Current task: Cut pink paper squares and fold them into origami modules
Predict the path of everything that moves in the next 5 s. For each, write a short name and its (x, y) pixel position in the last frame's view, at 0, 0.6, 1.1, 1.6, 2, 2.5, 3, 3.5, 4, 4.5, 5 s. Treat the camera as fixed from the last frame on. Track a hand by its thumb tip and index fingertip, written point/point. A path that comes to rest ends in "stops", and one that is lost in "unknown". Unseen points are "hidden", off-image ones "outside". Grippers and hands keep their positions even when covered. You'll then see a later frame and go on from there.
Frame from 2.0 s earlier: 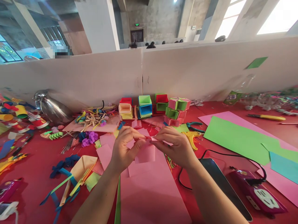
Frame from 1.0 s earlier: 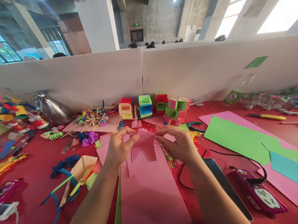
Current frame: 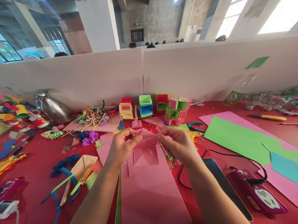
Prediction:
folded pink paper square: (145, 149) (149, 146) (150, 143) (152, 132) (142, 129) (149, 135) (148, 139) (148, 140) (148, 140) (146, 142) (149, 144)
left hand: (142, 136)/(140, 136) (145, 138)/(140, 125) (143, 137)/(143, 132) (137, 141)/(142, 121) (145, 131)/(148, 128) (148, 136)/(149, 138) (149, 141)/(147, 143) (151, 142)/(148, 144) (154, 140)/(154, 136) (153, 138)/(153, 135) (154, 143)/(148, 149)
right hand: (157, 134)/(158, 139) (157, 133)/(159, 138) (159, 130)/(162, 139) (160, 128)/(162, 132) (151, 133)/(153, 136) (159, 131)/(160, 127) (158, 132)/(157, 134) (158, 133)/(159, 139) (158, 133)/(159, 138) (156, 134)/(154, 137) (156, 134)/(156, 136)

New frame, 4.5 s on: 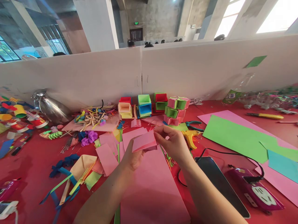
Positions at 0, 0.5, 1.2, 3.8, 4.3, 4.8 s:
folded pink paper square: (145, 141) (148, 143) (143, 138) (142, 138) (142, 138) (146, 133)
left hand: (152, 137)/(152, 134) (153, 142)/(147, 148) (148, 133)/(147, 132) (144, 133)/(144, 135) (143, 135)/(142, 134) (151, 138)/(149, 139)
right hand: (155, 133)/(153, 136) (155, 133)/(154, 135) (153, 135)/(152, 136) (152, 142)/(154, 146) (153, 141)/(155, 146) (158, 137)/(160, 141)

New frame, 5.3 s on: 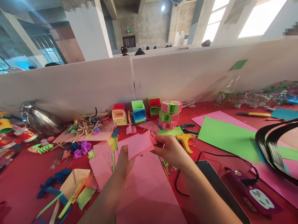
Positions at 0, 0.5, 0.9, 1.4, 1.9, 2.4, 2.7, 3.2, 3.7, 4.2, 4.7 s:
folded pink paper square: (141, 144) (140, 141) (140, 140) (143, 136) (141, 132) (136, 136) (137, 137) (136, 146) stops
left hand: (141, 148)/(141, 148) (142, 144)/(141, 149) (141, 144)/(141, 148) (141, 144)/(142, 151) (139, 143)/(139, 150) (139, 142)/(140, 145) (138, 141)/(140, 142) (141, 144)/(143, 144) (142, 143)/(144, 143) (143, 142)/(144, 138) (143, 142)/(141, 136)
right hand: (149, 148)/(150, 152) (148, 146)/(158, 151) (148, 146)/(157, 152) (151, 141)/(153, 145) (150, 140)/(152, 145) (145, 141)/(149, 152) (145, 141)/(149, 151) (145, 141)/(147, 147) (147, 139)/(146, 143) (147, 138)/(145, 141) (146, 139)/(144, 139)

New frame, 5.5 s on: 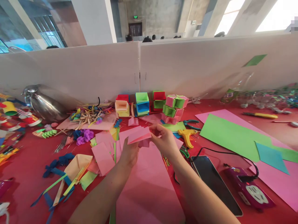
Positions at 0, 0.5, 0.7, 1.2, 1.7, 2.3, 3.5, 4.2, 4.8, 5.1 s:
folded pink paper square: (141, 136) (145, 137) (151, 132) (159, 127) (152, 134) (140, 125) (139, 126) (143, 134) (146, 138) (146, 135)
left hand: (144, 134)/(143, 131) (148, 134)/(147, 130) (152, 135)/(151, 139) (146, 132)/(151, 135) (152, 136)/(151, 139) (146, 131)/(147, 134) (145, 133)/(145, 138) (139, 129)/(142, 126) (141, 132)/(144, 135) (138, 130)/(141, 132)
right hand: (148, 132)/(147, 131) (151, 130)/(154, 134) (157, 125)/(162, 132) (167, 120)/(170, 126) (153, 126)/(156, 133) (147, 131)/(150, 134) (155, 126)/(157, 136) (151, 131)/(151, 129) (153, 130)/(154, 135) (154, 128)/(153, 126)

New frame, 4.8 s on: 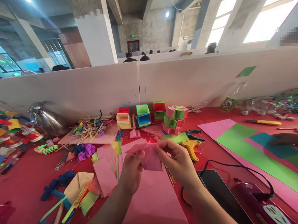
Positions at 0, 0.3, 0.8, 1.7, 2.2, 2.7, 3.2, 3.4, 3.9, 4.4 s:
folded pink paper square: (149, 155) (148, 151) (145, 145) (140, 148) (136, 144) (138, 146) (138, 149) (141, 149) (148, 155) (151, 156)
left hand: (143, 149)/(146, 152) (140, 147)/(143, 148) (141, 146)/(143, 146) (139, 145)/(138, 144) (139, 143)/(142, 145) (136, 143)/(139, 141) (145, 149)/(143, 141) (145, 149)/(144, 142) (155, 155)/(152, 147) (154, 156)/(153, 150)
right hand: (155, 146)/(155, 151) (155, 144)/(154, 141) (156, 145)/(155, 138) (161, 153)/(153, 160) (154, 154)/(149, 146) (151, 155)/(149, 142) (158, 151)/(150, 141) (158, 151)/(153, 143) (161, 149)/(157, 154) (158, 151)/(151, 151)

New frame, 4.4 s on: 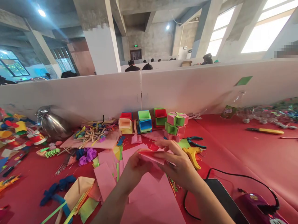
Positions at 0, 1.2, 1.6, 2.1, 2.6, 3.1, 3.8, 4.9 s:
folded pink paper square: (152, 162) (150, 160) (151, 159) (152, 159) (150, 154) (150, 155) (156, 165) (155, 157)
left hand: (156, 162)/(155, 156) (139, 149)/(144, 151) (137, 149)/(142, 155) (140, 149)/(144, 155) (136, 149)/(140, 152) (135, 154)/(137, 152) (148, 186)/(152, 157) (142, 153)/(142, 162)
right hand: (160, 156)/(152, 156) (158, 162)/(148, 160) (154, 163)/(142, 155) (155, 163)/(144, 159) (159, 154)/(154, 153) (157, 155)/(161, 159) (162, 160)/(162, 162) (163, 155)/(166, 161)

